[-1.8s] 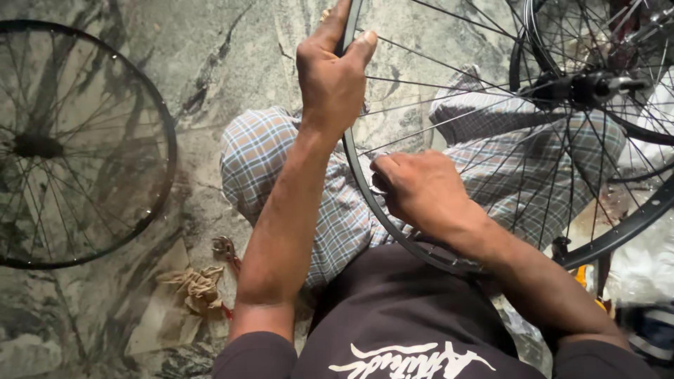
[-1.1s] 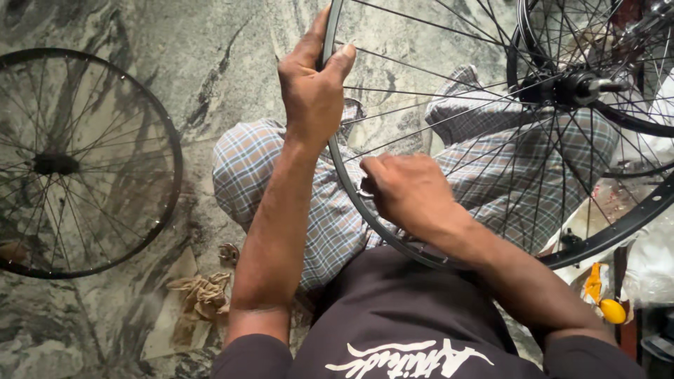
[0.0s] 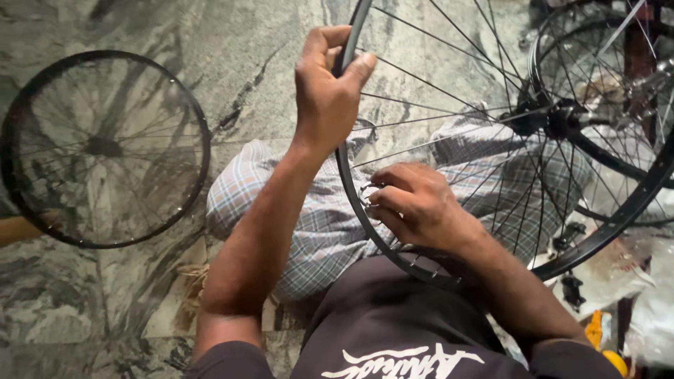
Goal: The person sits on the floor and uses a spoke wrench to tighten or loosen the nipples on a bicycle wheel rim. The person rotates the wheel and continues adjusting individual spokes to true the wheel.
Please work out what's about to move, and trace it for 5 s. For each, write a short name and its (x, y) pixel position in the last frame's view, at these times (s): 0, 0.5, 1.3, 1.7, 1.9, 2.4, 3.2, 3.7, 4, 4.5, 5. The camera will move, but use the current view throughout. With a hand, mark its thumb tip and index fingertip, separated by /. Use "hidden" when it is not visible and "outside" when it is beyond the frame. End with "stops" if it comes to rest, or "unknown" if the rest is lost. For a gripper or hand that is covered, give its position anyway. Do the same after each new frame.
black spoked bicycle wheel: (541, 118) (539, 115) (518, 111) (516, 106) (516, 105) (515, 107) (517, 112) (504, 112) (535, 104) (527, 106) (521, 107)
small round metal spoke wrench: (370, 196) (377, 176) (363, 185) (361, 185) (362, 184) (369, 181) (357, 186) (368, 194) (375, 196) (381, 226) (367, 186)
left hand: (369, 57)/(351, 35) (359, 66)/(351, 30) (356, 65)/(344, 31) (351, 65)/(338, 32) (350, 66)/(340, 34) (351, 67)/(340, 34) (351, 70)/(338, 38) (345, 56)/(338, 25) (349, 65)/(339, 25) (353, 60)/(343, 20) (355, 60)/(342, 20)
right hand: (373, 210)/(377, 197) (387, 183)/(383, 176) (371, 202)/(363, 188) (366, 187)/(365, 176) (368, 203)/(372, 191) (363, 191)/(379, 180) (364, 190)/(357, 177) (382, 212)/(366, 200) (381, 208)/(367, 199) (383, 230)/(372, 215) (373, 199)/(368, 185)

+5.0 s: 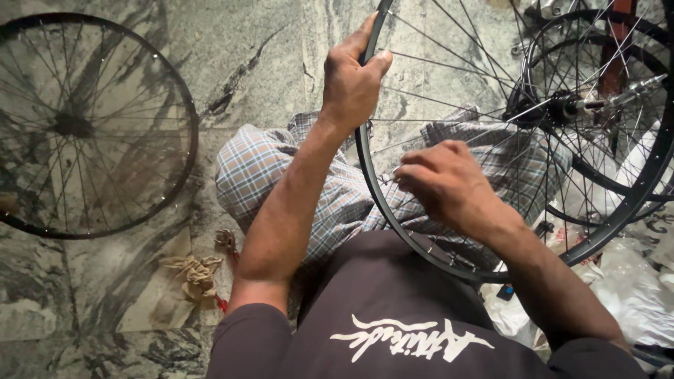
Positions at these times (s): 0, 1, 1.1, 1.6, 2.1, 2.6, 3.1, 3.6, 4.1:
black spoked bicycle wheel: (541, 109) (549, 115) (550, 114) (545, 116) (549, 121) (544, 116) (547, 116) stops
small round metal spoke wrench: (395, 177) (389, 181) (390, 182) (382, 182) (388, 185) (386, 185) (390, 181) stops
left hand: (387, 55)/(376, 15) (390, 55)/(382, 10) (387, 57)/(377, 17) (392, 54)/(382, 11) (392, 56)/(385, 10) (390, 58)/(385, 12) (390, 60)/(381, 19) (404, 55)/(392, 3) (405, 54)/(393, 5)
right hand: (400, 190)/(397, 176) (394, 197)/(384, 177) (390, 198)/(395, 190) (397, 176)/(390, 164) (386, 209)/(380, 187) (396, 206)/(395, 193) (394, 199)/(400, 187) (393, 189)/(403, 177) (395, 189)/(401, 176)

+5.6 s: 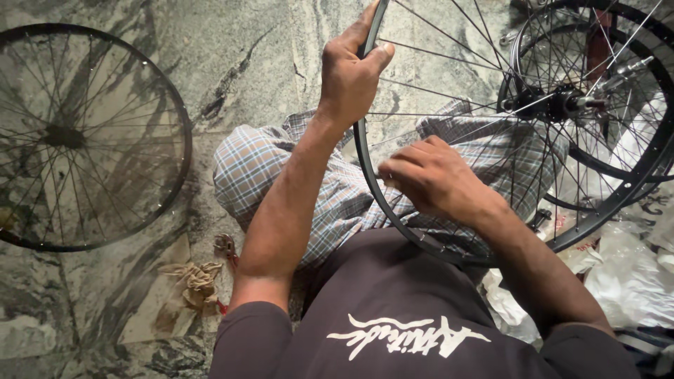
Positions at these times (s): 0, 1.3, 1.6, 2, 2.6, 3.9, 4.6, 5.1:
left hand: (389, 45)/outside (384, 49)/(371, 5) (380, 49)/(370, 7) (386, 47)/(375, 2) (385, 51)/(374, 4) (388, 51)/(374, 4) (383, 54)/(365, 17) (376, 50)/(362, 8)
right hand: (394, 188)/(387, 174) (390, 173)/(388, 163) (394, 194)/(398, 179) (387, 178)/(397, 167) (384, 177)/(394, 170) (393, 194)/(397, 183) (385, 171)/(383, 157) (382, 180)/(376, 154)

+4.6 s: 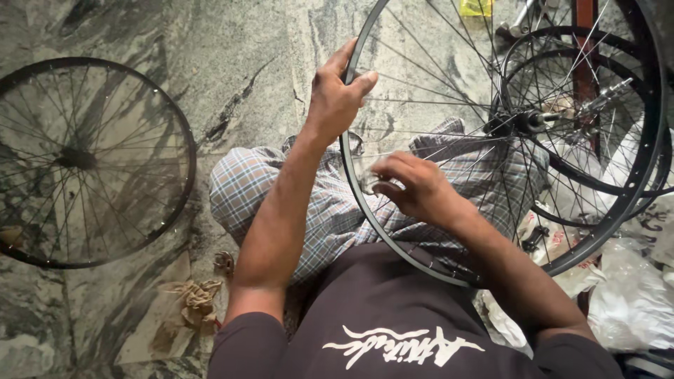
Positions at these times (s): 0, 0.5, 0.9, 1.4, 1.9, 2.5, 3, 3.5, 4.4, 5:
left hand: (370, 79)/(354, 48) (364, 76)/(351, 40) (369, 78)/(355, 39) stops
right hand: (374, 186)/(371, 172) (372, 195)/(366, 170) (372, 190)/(369, 170) (368, 194)/(369, 170) (368, 192)/(366, 168) (380, 188)/(383, 176) (372, 192)/(378, 183) (389, 186)/(386, 180) (382, 205)/(373, 182) (379, 207)/(373, 188)

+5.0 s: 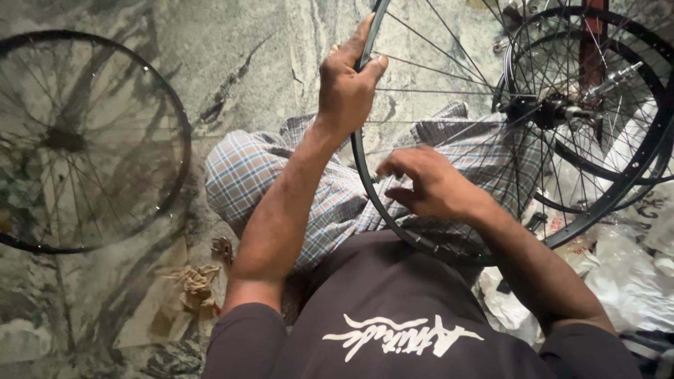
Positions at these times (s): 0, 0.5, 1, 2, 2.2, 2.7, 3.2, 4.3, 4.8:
small round metal spoke wrench: (384, 177) (385, 170) (387, 170) (383, 179) (387, 177) (399, 159) (387, 170) (388, 175) (380, 172)
left hand: (381, 59)/(368, 15) (381, 61)/(370, 17) (378, 59)/(366, 17) (379, 60)/(366, 16) (382, 62)/(367, 14) (376, 54)/(367, 27) (376, 56)/(369, 34) (371, 59)/(364, 42) (375, 56)/(368, 36)
right hand: (386, 196)/(381, 177) (390, 169)/(386, 167) (391, 184)/(392, 170) (379, 177)/(388, 170) (389, 187)/(388, 172) (408, 172)/(406, 162) (386, 176)/(386, 157) (385, 184)/(386, 176) (392, 165)/(389, 157)

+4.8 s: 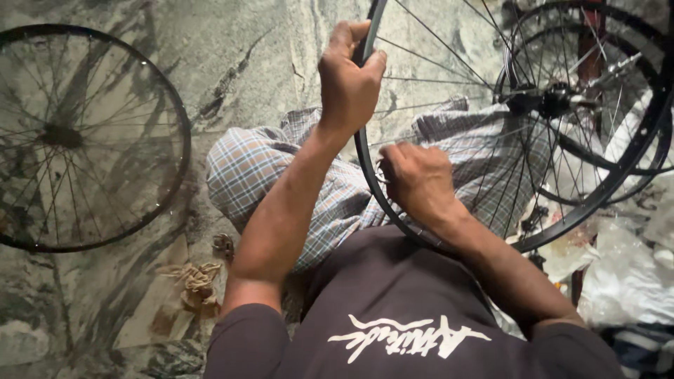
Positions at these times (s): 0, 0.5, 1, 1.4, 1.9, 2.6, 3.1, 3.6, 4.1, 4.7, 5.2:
small round metal spoke wrench: (382, 171) (391, 179) (383, 178) (384, 178) (406, 167) (394, 178) (387, 177) (386, 176) (388, 179) (388, 182) (401, 206)
left hand: (379, 51)/(371, 30) (381, 52)/(375, 35) (380, 55)/(374, 34) (383, 54)/(377, 34) (385, 54)/(378, 32) (386, 54)/(377, 30) (383, 57)/(377, 38) (383, 56)/(377, 36) (380, 55)/(372, 35) (380, 57)/(373, 36) (384, 49)/(366, 6)
right hand: (395, 163)/(392, 155) (390, 192)/(392, 183) (401, 171)/(397, 164) (390, 180)/(379, 163) (403, 180)/(417, 170) (387, 182)/(399, 174) (397, 183)/(393, 169) (386, 173)/(392, 161) (386, 189)/(392, 173) (387, 188)/(382, 161) (402, 219)/(403, 205)

